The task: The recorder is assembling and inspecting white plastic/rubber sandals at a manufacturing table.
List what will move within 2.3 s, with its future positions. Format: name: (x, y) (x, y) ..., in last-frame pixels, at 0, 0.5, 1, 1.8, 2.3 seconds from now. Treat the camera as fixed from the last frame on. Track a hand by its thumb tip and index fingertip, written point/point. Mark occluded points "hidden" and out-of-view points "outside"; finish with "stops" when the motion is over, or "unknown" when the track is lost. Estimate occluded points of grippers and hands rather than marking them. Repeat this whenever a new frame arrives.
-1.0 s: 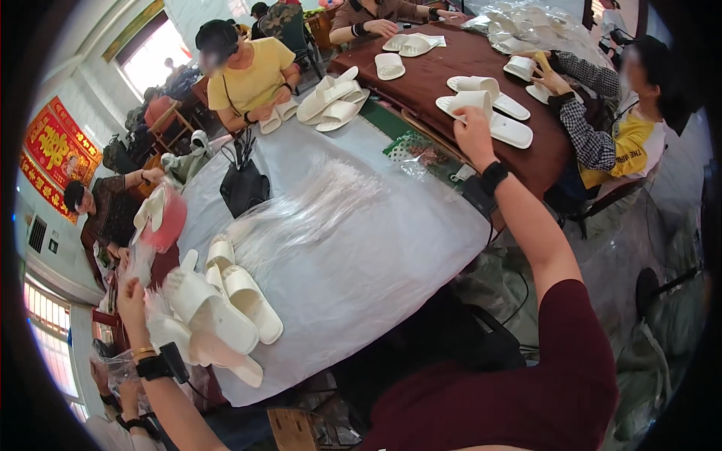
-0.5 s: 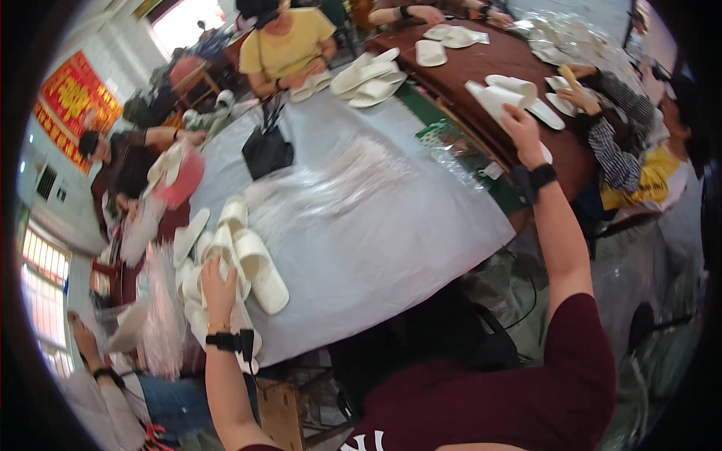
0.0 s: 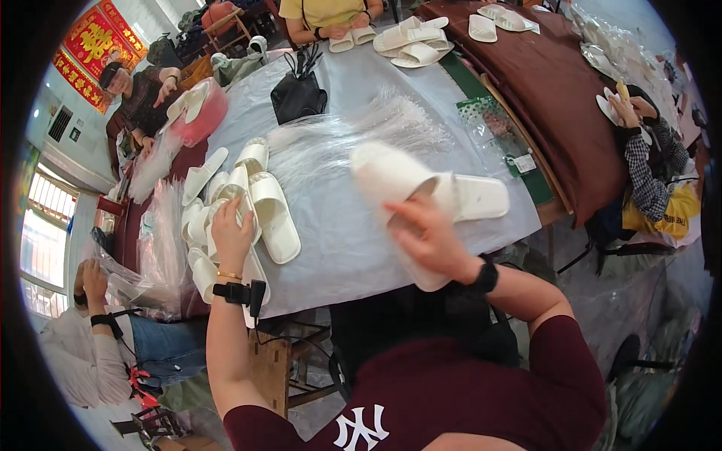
white slide sandal: (402, 210) (369, 246) stops
white slide sandal: (460, 196) (433, 206) stops
white slide sandal: (204, 274) (204, 274) (204, 274) (214, 315) (213, 321)
left hand: (249, 214)/(237, 199) (251, 225)/(241, 212) (230, 224)/(216, 218) (211, 296)/(194, 302) (254, 321)/(254, 314)
right hand: (402, 234)/(387, 208) (421, 214)/(413, 204) (430, 216)/(423, 199) (288, 298)/(267, 281) (289, 302)/(268, 287)

